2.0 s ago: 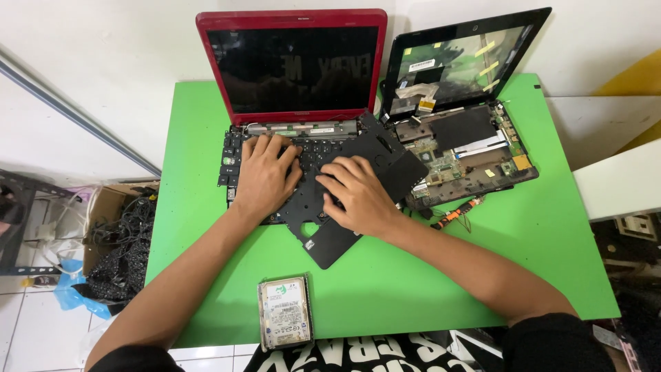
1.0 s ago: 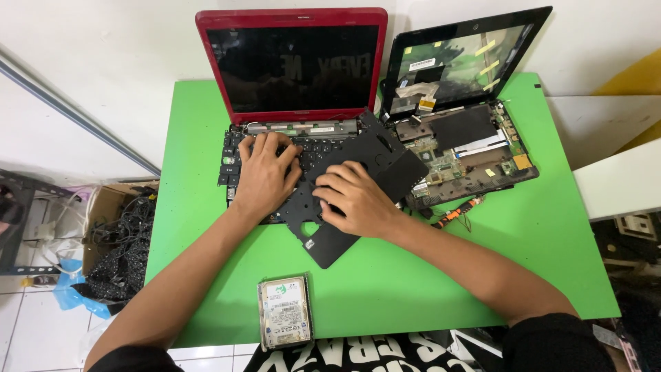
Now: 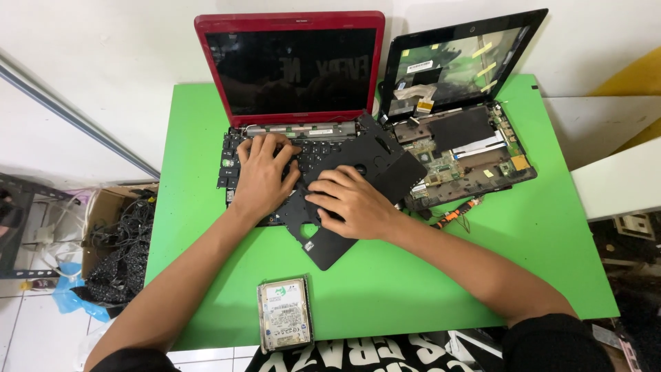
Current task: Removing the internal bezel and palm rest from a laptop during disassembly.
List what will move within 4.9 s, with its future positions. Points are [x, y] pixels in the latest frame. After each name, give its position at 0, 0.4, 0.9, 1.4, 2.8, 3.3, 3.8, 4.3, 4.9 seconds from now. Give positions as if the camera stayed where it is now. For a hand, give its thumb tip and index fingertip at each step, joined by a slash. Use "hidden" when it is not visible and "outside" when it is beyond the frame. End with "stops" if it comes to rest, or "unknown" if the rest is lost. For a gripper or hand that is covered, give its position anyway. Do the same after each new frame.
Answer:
black plastic laptop palm rest panel: [350, 192] [351, 192] [352, 191] [354, 188] [361, 191] [355, 210] [375, 199] stops
left hand: [293, 162]/[295, 155] [292, 162]/[296, 155] [293, 161]/[295, 155] [309, 171]/[300, 175] [328, 196]/[303, 189] [323, 194]/[310, 189] [301, 169]/[305, 157] [302, 171]/[301, 151] [299, 165]/[288, 168]
right hand: [318, 209]/[310, 200] [322, 200]/[311, 195] [329, 189]/[318, 183] [345, 173]/[332, 162] [363, 160]/[351, 143] [351, 171]/[329, 163] [338, 186]/[323, 177] [332, 195]/[316, 186] [324, 197]/[305, 184]

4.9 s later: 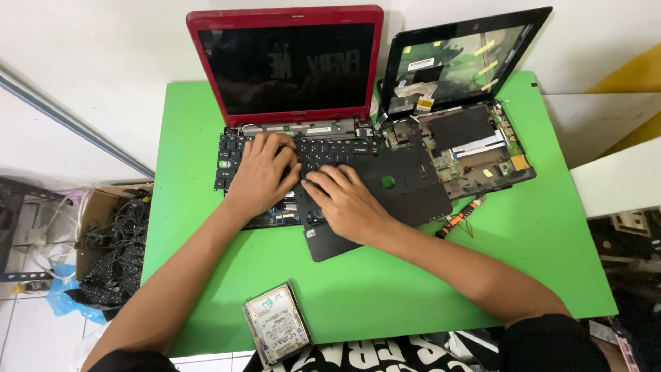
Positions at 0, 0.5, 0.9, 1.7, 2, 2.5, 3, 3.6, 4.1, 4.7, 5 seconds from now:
left hand: [298, 166]/[287, 169] [296, 163]/[286, 169] [283, 154]/[287, 148] [278, 153]/[292, 145] [278, 155]/[292, 146] [272, 149]/[289, 149] [272, 151]/[286, 148] [275, 150]/[288, 148] [278, 153]/[289, 147] stops
right hand: [323, 198]/[304, 185] [317, 201]/[297, 189] [305, 215]/[290, 190] [309, 218]/[298, 203] [318, 199]/[309, 186] [314, 208]/[306, 198] [319, 199]/[312, 185] [311, 214]/[303, 201] [313, 210]/[315, 206] [308, 219]/[311, 215] [311, 214]/[313, 212]

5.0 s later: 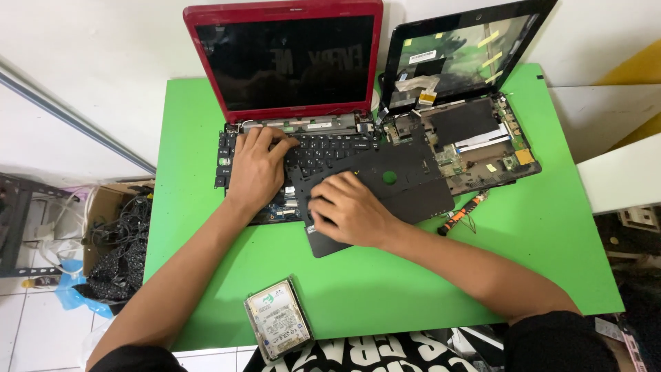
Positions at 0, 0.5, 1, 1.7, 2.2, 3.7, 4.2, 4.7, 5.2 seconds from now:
left hand: [280, 145]/[295, 145] [278, 148]/[293, 141] [277, 149]/[293, 141] [279, 150]/[291, 145] [276, 148]/[277, 136] [284, 153]/[258, 141] [285, 152]/[256, 141] [294, 155]/[256, 139] [290, 153]/[257, 136]

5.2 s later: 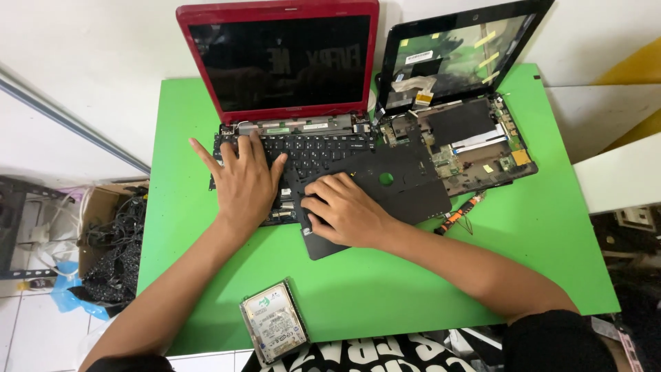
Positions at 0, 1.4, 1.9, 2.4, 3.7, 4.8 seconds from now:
left hand: [285, 154]/[252, 136] [281, 156]/[252, 141] [279, 158]/[253, 139] [279, 156]/[278, 137] [285, 154]/[280, 137] [319, 194]/[307, 182]
right hand: [309, 214]/[306, 206] [305, 229]/[299, 216] [306, 231]/[290, 210] [311, 207]/[309, 200] [317, 199]/[315, 189] [331, 183]/[332, 188]

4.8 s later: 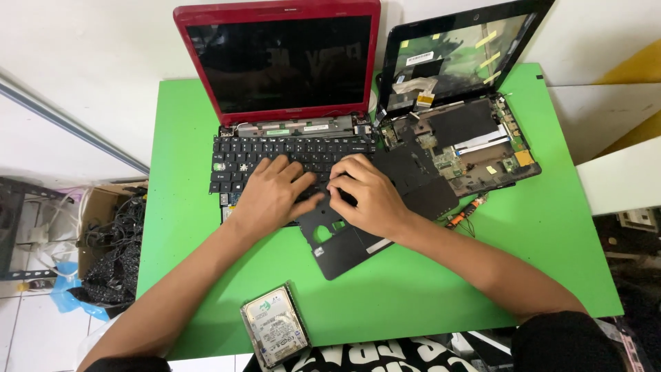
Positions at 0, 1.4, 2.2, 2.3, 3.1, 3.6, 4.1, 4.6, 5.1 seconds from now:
black plastic laptop palm rest panel: [374, 207] [354, 193] [341, 189] stops
left hand: [320, 195]/[308, 184] [304, 171]/[300, 168] [285, 161]/[281, 166] stops
right hand: [333, 185]/[333, 190] [338, 181]/[337, 175] [329, 185]/[324, 177] [328, 187]/[323, 182] [347, 175]/[338, 173] [336, 186]/[330, 186] [345, 172]/[323, 161] [336, 181]/[323, 163] [323, 192]/[320, 186]

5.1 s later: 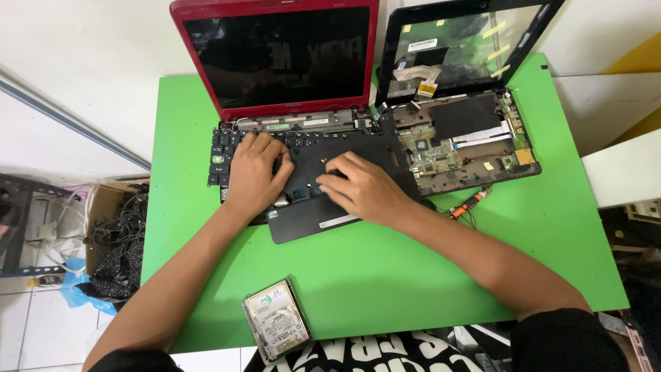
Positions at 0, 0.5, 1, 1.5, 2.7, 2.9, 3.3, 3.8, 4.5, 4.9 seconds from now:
right hand: [324, 186]/[321, 180] [344, 170]/[331, 163] [352, 165]/[345, 170] [355, 162]/[339, 165] [339, 177]/[334, 178] [351, 166]/[341, 163] [345, 165]/[326, 160] [332, 199]/[318, 195] [311, 229]/[284, 211] [315, 211]/[286, 206]

